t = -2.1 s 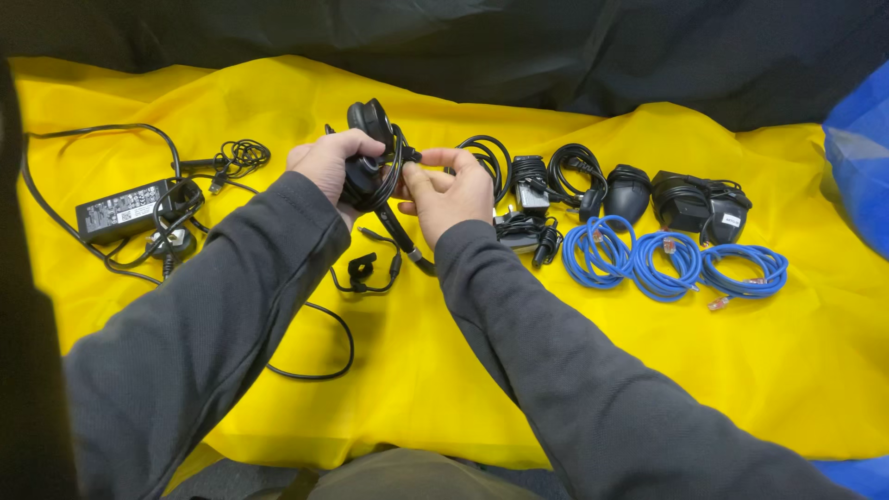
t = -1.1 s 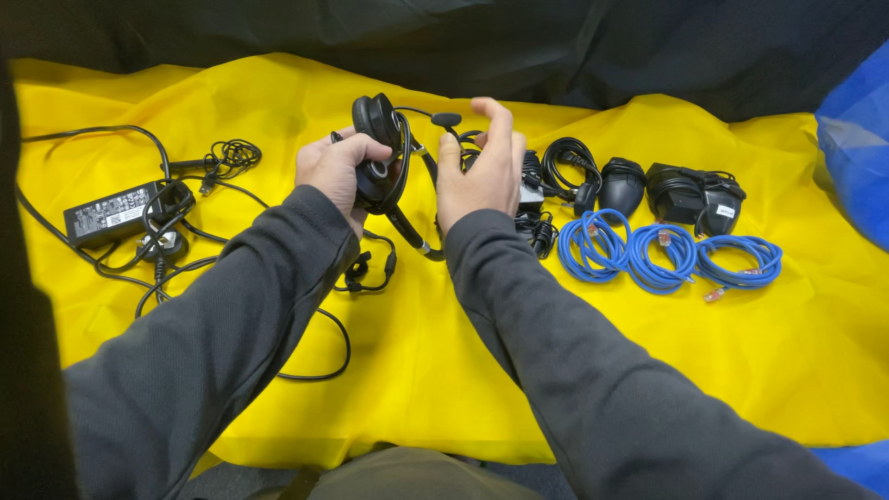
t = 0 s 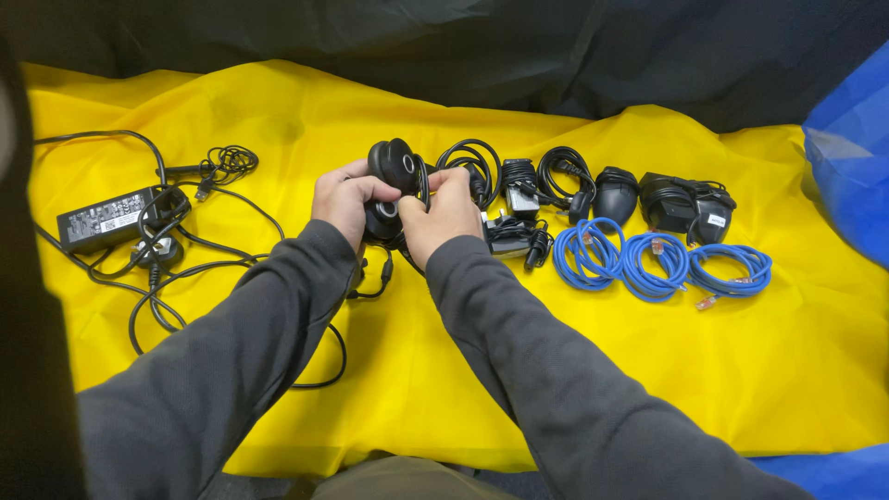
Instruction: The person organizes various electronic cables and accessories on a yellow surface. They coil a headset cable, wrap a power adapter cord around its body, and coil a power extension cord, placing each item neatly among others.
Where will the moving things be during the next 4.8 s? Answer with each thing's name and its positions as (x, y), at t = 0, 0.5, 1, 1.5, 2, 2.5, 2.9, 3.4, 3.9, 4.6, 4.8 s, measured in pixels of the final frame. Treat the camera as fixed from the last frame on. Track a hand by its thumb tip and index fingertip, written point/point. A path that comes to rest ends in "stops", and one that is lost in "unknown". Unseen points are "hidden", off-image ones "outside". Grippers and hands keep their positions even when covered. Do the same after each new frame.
black headset with microphone: (400, 211) (386, 214) (384, 218) (384, 227) (425, 263) (451, 258) (435, 247) (439, 248) (412, 241) (450, 283) (475, 295)
left hand: (387, 193)/(399, 171) (365, 190)/(380, 181) (346, 189)/(359, 184) (324, 199)/(366, 193) (363, 214)/(408, 221) (403, 216)/(414, 212) (396, 209)/(401, 212) (392, 207)/(414, 200) (363, 204)/(379, 199) (401, 228)/(436, 235) (416, 218)/(447, 240)
right hand: (410, 203)/(435, 188) (406, 203)/(429, 178) (384, 202)/(385, 206) (403, 262)/(414, 269) (451, 241)/(451, 186) (443, 241)/(458, 218) (434, 230)/(434, 213) (420, 241)/(432, 231) (433, 232)/(430, 234) (484, 270)/(496, 238) (506, 277)/(506, 272)

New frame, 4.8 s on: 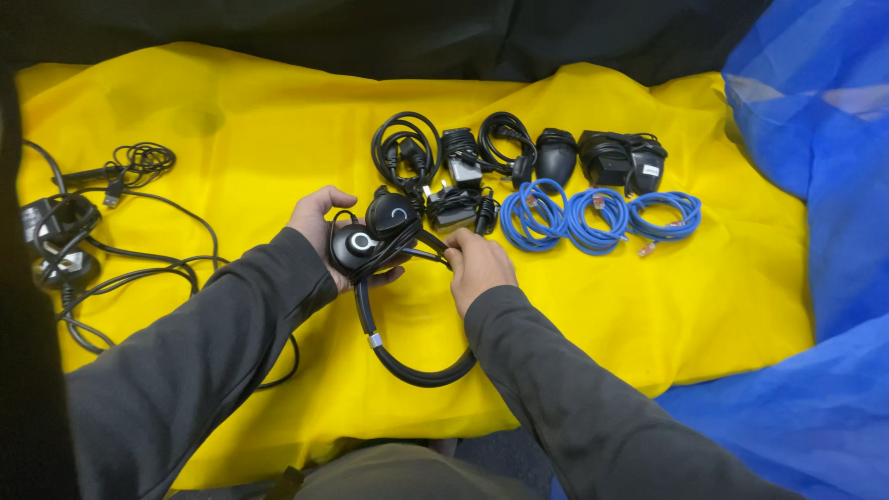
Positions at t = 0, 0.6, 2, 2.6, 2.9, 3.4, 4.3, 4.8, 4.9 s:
black headset with microphone: (403, 275) (449, 256) (572, 262) (673, 298) stops
left hand: (350, 201)/(386, 220) (422, 245)/(415, 243) (436, 277)/(445, 265) (303, 266)/(277, 236) (351, 254)/(349, 242) (268, 247)/(219, 212) (353, 209)/(374, 193) (208, 282)/(168, 236) (204, 284)/(175, 249)
right hand: (450, 250)/(451, 246) (503, 246)/(503, 238) (614, 263)/(614, 240) (432, 259)/(414, 253) (378, 287)/(355, 230) (435, 257)/(444, 257) (337, 268)/(337, 265) (407, 263)/(411, 270) (399, 267)/(403, 272)

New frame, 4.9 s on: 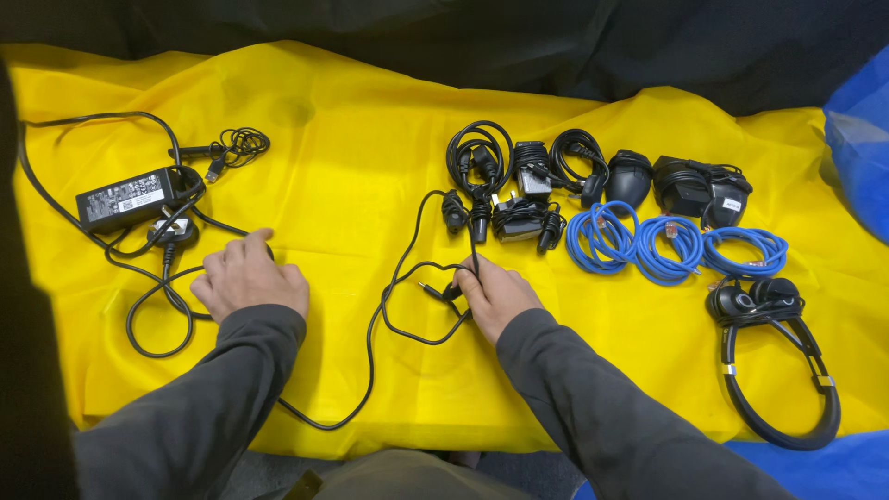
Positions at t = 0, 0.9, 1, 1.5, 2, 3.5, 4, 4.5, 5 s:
black laptop power adapter with cord: (125, 199) (125, 199) (125, 199) (125, 199) (134, 214) (383, 307) (401, 310) (426, 305) (417, 268)
left hand: (279, 266)/(258, 232) (413, 238)/(400, 199) (384, 231)/(372, 194) (294, 245)/(298, 224) (176, 220)/(143, 179) (290, 251)/(280, 239) (217, 276)/(206, 249) (383, 299)/(362, 266) (423, 300)/(406, 229)
right hand: (461, 274)/(463, 279) (406, 268)/(401, 245) (406, 258)/(410, 257) (398, 284)/(430, 225) (380, 280)/(396, 208) (406, 274)/(421, 281) (434, 257)/(453, 266) (453, 247)/(466, 259) (437, 226)/(452, 230)

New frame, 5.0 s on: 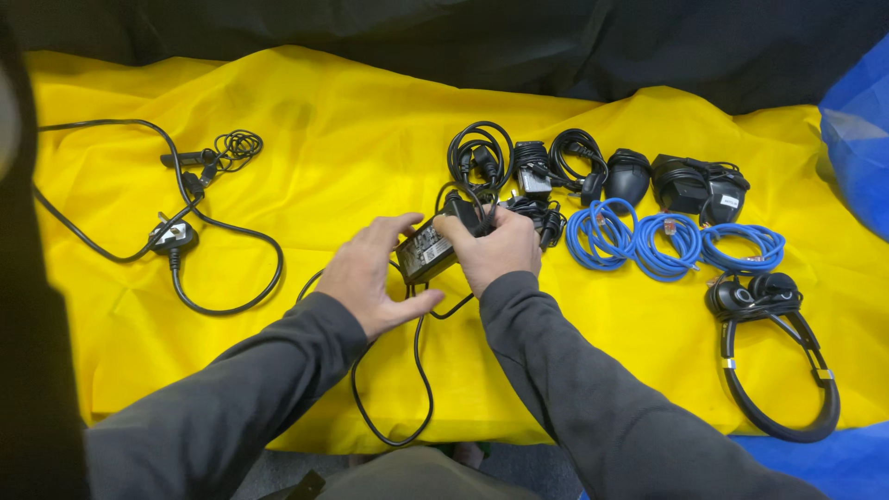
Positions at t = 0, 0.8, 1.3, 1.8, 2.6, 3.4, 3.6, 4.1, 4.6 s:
black laptop power adapter with cord: (435, 247) (346, 233) (339, 234) (341, 229) (345, 280) (317, 255) (301, 230) (328, 213) (337, 234)
left hand: (429, 294)/(411, 225) (345, 226)/(337, 206) (344, 216)/(351, 216) (336, 212)/(355, 220) (351, 298)/(360, 264) (342, 256)/(332, 216) (316, 219)/(296, 195) (311, 172)/(329, 176) (350, 247)/(356, 215)
right hand: (442, 221)/(456, 226) (420, 197)/(425, 157) (431, 184)/(426, 175) (407, 228)/(390, 251) (383, 245)/(393, 255) (442, 216)/(424, 223) (457, 242)/(470, 272) (438, 238)/(444, 234) (383, 269)/(371, 260)

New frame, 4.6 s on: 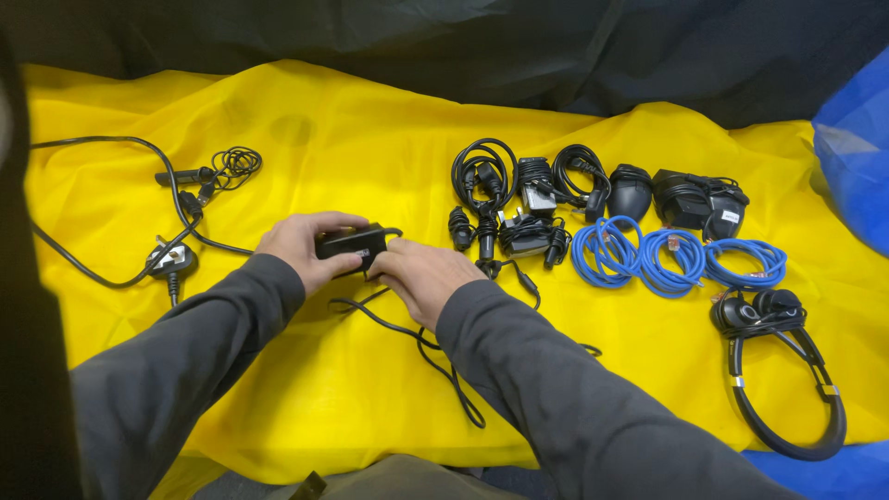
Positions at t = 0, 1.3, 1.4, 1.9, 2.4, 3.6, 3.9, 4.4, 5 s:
black laptop power adapter with cord: (344, 247) (376, 275) (377, 280) (400, 285) (365, 232) (358, 302) (364, 306) (365, 291) (359, 286)
left hand: (354, 260)/(360, 228) (394, 270)/(393, 255) (393, 275)/(391, 262) (425, 291)/(422, 258) (384, 207)/(364, 197) (380, 312)/(385, 284) (395, 297)/(389, 286) (384, 274)/(375, 261) (377, 271)/(367, 257)
right hand: (388, 282)/(376, 272) (398, 264)/(401, 250) (394, 265)/(397, 248) (415, 212)/(409, 233) (402, 286)/(397, 278) (388, 321)/(393, 267) (389, 268)/(401, 192) (442, 225)/(451, 202) (414, 262)/(406, 239)

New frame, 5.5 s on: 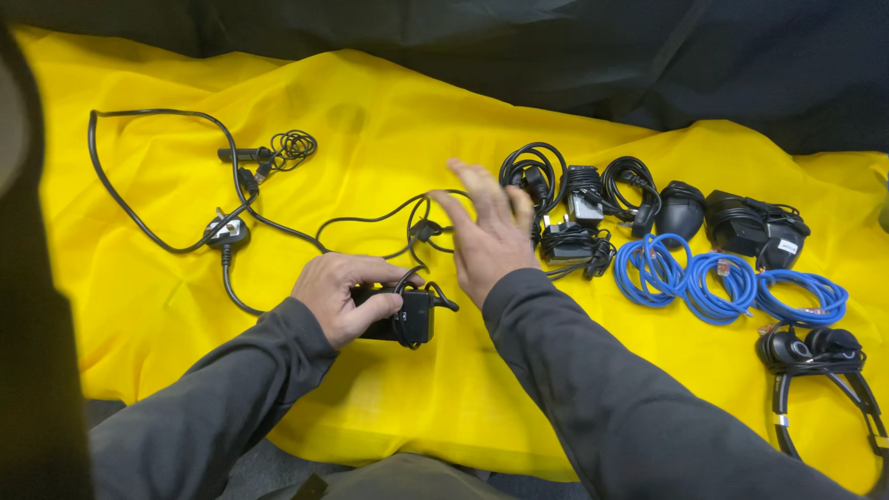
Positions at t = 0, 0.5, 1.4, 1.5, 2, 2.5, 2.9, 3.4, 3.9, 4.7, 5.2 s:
black laptop power adapter with cord: (386, 312) (387, 263) (402, 231) (400, 229) (377, 243) (379, 241) (405, 278) (423, 278) (412, 246) (384, 226) (388, 223)
left hand: (393, 302)/(408, 282) (388, 241)/(392, 217) (411, 193)/(401, 194) (409, 192)/(386, 195) (393, 209)/(358, 234) (389, 207)/(352, 233) (425, 256)/(387, 256) (426, 245)/(420, 253) (416, 204)/(400, 232) (392, 190)/(373, 192) (408, 207)/(372, 201)
right hand: (466, 239)/(440, 200) (430, 273)/(429, 282) (431, 246)/(431, 271) (428, 245)/(435, 281) (449, 258)/(448, 278) (433, 291)/(452, 303) (430, 252)/(435, 250) (446, 227)/(438, 233) (431, 285)/(438, 230) (434, 267)/(418, 293) (432, 274)/(437, 273)

